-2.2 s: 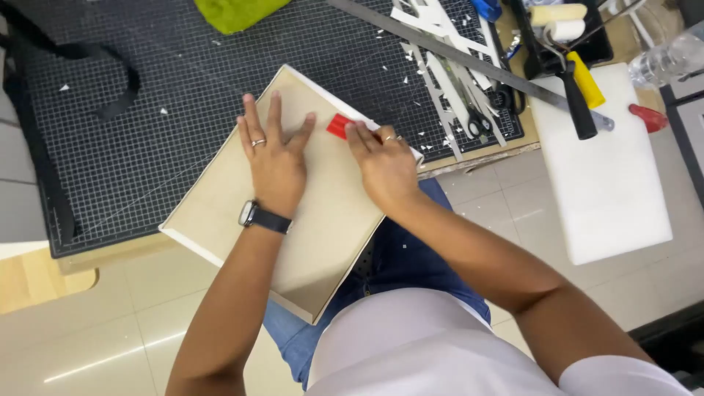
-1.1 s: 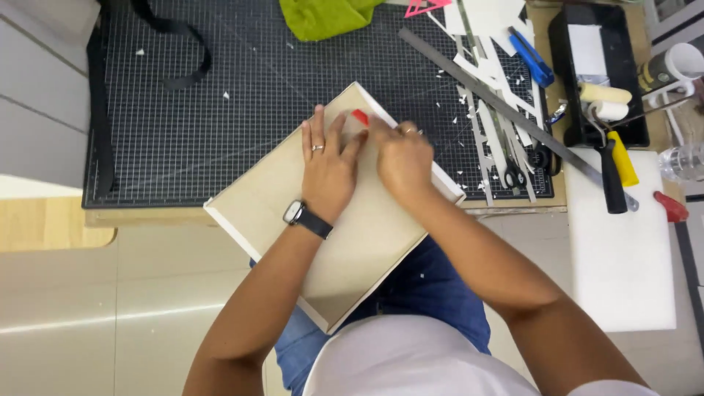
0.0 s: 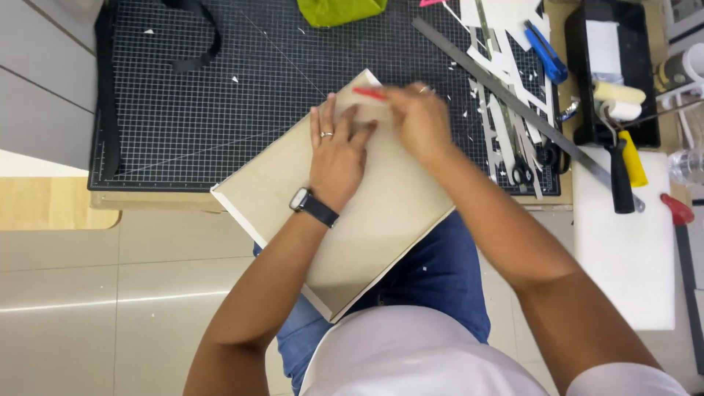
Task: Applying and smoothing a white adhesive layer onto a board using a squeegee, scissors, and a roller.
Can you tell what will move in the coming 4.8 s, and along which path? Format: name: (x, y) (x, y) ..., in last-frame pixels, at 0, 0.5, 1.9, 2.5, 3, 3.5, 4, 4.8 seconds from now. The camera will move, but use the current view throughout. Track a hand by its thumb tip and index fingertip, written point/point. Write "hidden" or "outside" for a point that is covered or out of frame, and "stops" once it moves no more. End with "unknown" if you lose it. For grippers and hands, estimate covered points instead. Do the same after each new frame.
red squeegee: (371, 95) (396, 96) (370, 80) (419, 101) (381, 57) (382, 57) (383, 58) (407, 94)
left hand: (364, 143)/(375, 125) (349, 81)/(343, 87) (347, 81)/(350, 75) (345, 87)/(360, 43) (342, 88)/(360, 43) (344, 85)/(350, 44) (344, 85)/(353, 47) (345, 87)/(357, 49)
right hand: (393, 105)/(379, 92) (438, 88)/(399, 87) (402, 67)/(372, 68) (416, 109)/(407, 84) (378, 63)/(378, 51) (379, 63)/(381, 51) (379, 63)/(383, 51) (405, 99)/(403, 92)

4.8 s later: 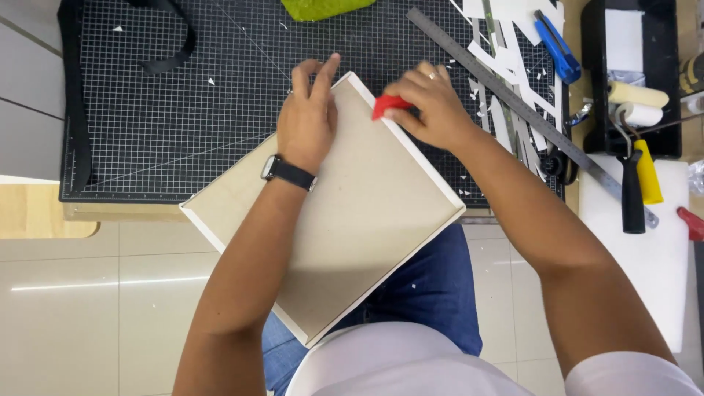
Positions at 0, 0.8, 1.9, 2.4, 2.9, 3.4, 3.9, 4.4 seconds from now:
red squeegee: (389, 106) (402, 124) (440, 168) (467, 198) (471, 202) (472, 203) (474, 201) (414, 127)
right hand: (386, 113)/(386, 103) (399, 132)/(400, 119) (442, 175)/(436, 164) (472, 199)/(465, 192) (475, 203)/(468, 196) (477, 203)/(468, 197) (476, 203)/(470, 197) (413, 132)/(409, 126)

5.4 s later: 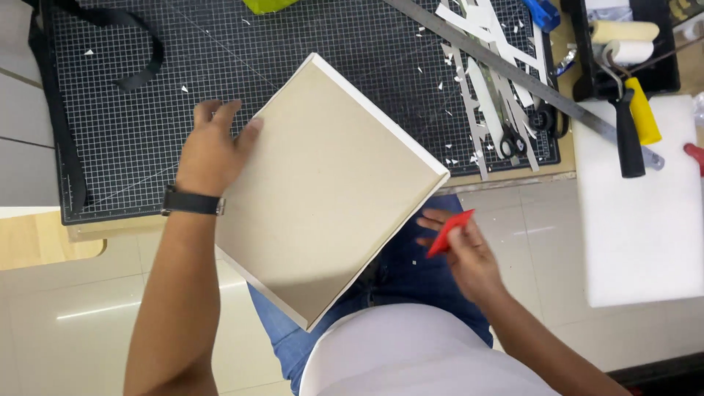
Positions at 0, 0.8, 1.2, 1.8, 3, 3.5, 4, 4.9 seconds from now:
beige board box with white covering: (312, 189) (296, 225) (301, 213) (325, 144) (323, 141) (319, 140) (312, 152) (219, 191)
red squeegee: (450, 232) (387, 276) (396, 281) (442, 82) (401, 59) (447, 229) (418, 147) (418, 147)
black-handled scissors: (508, 136) (508, 136) (508, 136) (508, 136) (508, 136) (508, 136) (519, 138) (539, 151)
left hand: (257, 125)/(239, 107) (230, 129)/(208, 106) (264, 98)/(264, 99) (222, 106)/(197, 74) (358, 102)/(363, 69) (354, 95)/(361, 67) (396, 137)/(408, 81) (309, 202)/(302, 161)
right hand: (454, 228)/(440, 216) (385, 278)/(378, 287) (396, 284)/(384, 281) (445, 72)/(444, 62) (413, 75)/(409, 54) (465, 246)/(458, 240) (508, 139)/(526, 142) (534, 161)/(549, 154)

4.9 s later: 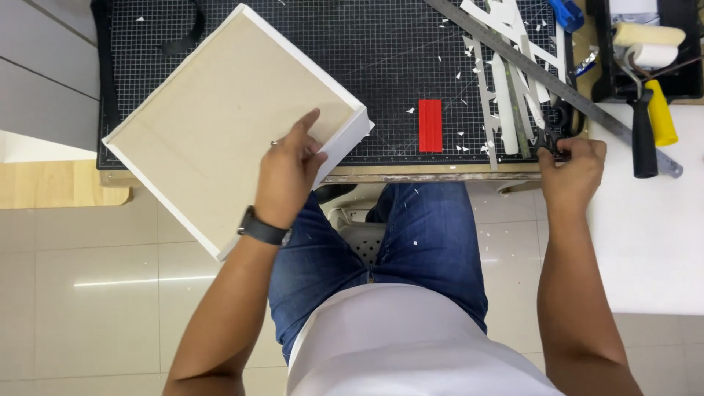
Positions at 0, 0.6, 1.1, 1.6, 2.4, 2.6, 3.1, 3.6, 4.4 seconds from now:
beige board box with white covering: (236, 132) (241, 146) (240, 145) (239, 146) (202, 107) (180, 86) (171, 64) (168, 59) (162, 51)
black-handled scissors: (549, 140) (404, 143) (393, 133) (391, 129) (373, 101) (361, 86) (356, 43) (362, 37) (384, 94)
left hand: (318, 156)/(315, 114) (281, 149)/(270, 89) (276, 135)/(260, 72) (268, 128)/(248, 61) (215, 54)/(198, 57) (189, 28)/(173, 33) (181, 12)/(151, 11) (174, 7)/(141, 12) outside
right hand: (544, 150)/(560, 144) (374, 170)/(389, 147) (366, 153)/(385, 137) (359, 152)/(379, 132) (332, 128)/(356, 93) (315, 109)/(343, 73) (316, 61)/(346, 42) (324, 51)/(351, 37) (354, 104)/(369, 98)

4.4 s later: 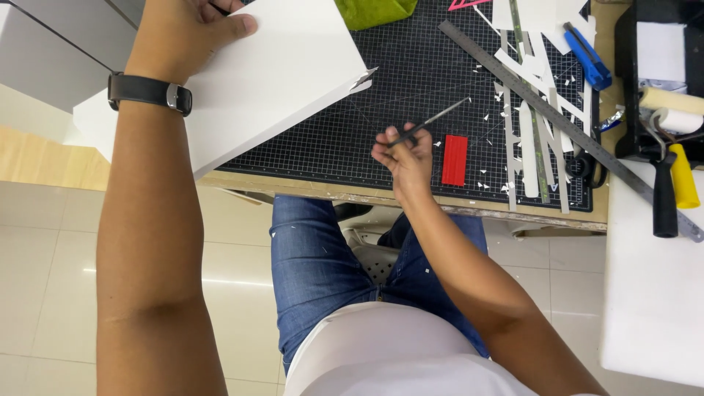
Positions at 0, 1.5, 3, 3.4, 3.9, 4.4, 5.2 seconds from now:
beige board box with white covering: (234, 66) (253, 150) (319, 140) (342, 123) (351, 124) (327, 112) (329, 108)
red squeegee: (454, 161) (454, 161) (454, 161) (455, 149) (489, 150) stops
black-handled scissors: (420, 125) (388, 119) (534, 151) (529, 154) stops
left hand: (249, 25)/(233, 14) (292, 145)/(280, 88) (399, 143)/(406, 95) (431, 107)/(432, 61) (303, 118)/(275, 93) (278, 103)/(249, 81) (262, 99)/(240, 82)
right hand: (390, 131)/(405, 128) (404, 148)/(413, 115) (531, 167)/(533, 161) (436, 172)/(434, 156) (439, 152)/(435, 145) (400, 118)/(415, 119) (397, 125)/(407, 115)

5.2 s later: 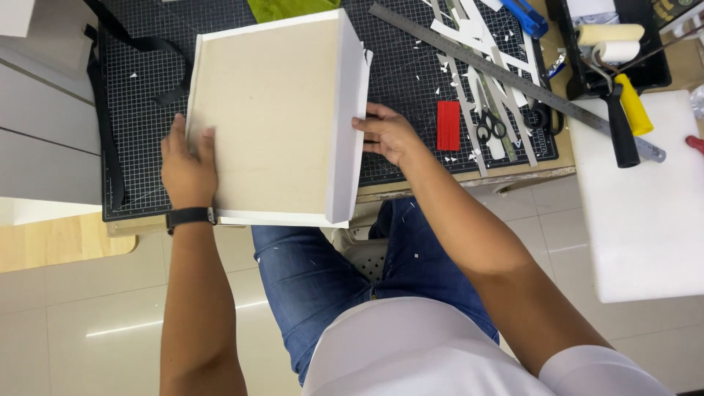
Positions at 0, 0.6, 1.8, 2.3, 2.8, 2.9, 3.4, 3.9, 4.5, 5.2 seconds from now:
beige board box with white covering: (277, 121) (328, 125) (330, 123) (333, 126) (332, 124) (331, 124) (334, 119) (339, 112) (330, 124) (330, 127)
small yellow-handled roller: (627, 89) (627, 89) (627, 89) (627, 89) (622, 73) (620, 76) (654, 13) outside (511, 35) (436, 46)
left hand: (206, 130)/(179, 117) (277, 150)/(265, 116) (422, 133)/(416, 86) (435, 115)/(425, 78) (425, 127)/(424, 79) (428, 126)/(423, 79) (421, 121)/(426, 77) (422, 119)/(428, 72) (422, 126)/(424, 87) (419, 128)/(425, 115)
right hand: (349, 121)/(358, 108) (407, 101)/(416, 97) (409, 153)/(414, 157) (415, 155)/(420, 162) (624, 82)/(639, 76) (616, 91)/(634, 74) (650, 30)/(666, 16) (623, 8)/outside (523, 56)/(521, 37) (440, 64)/(443, 51)

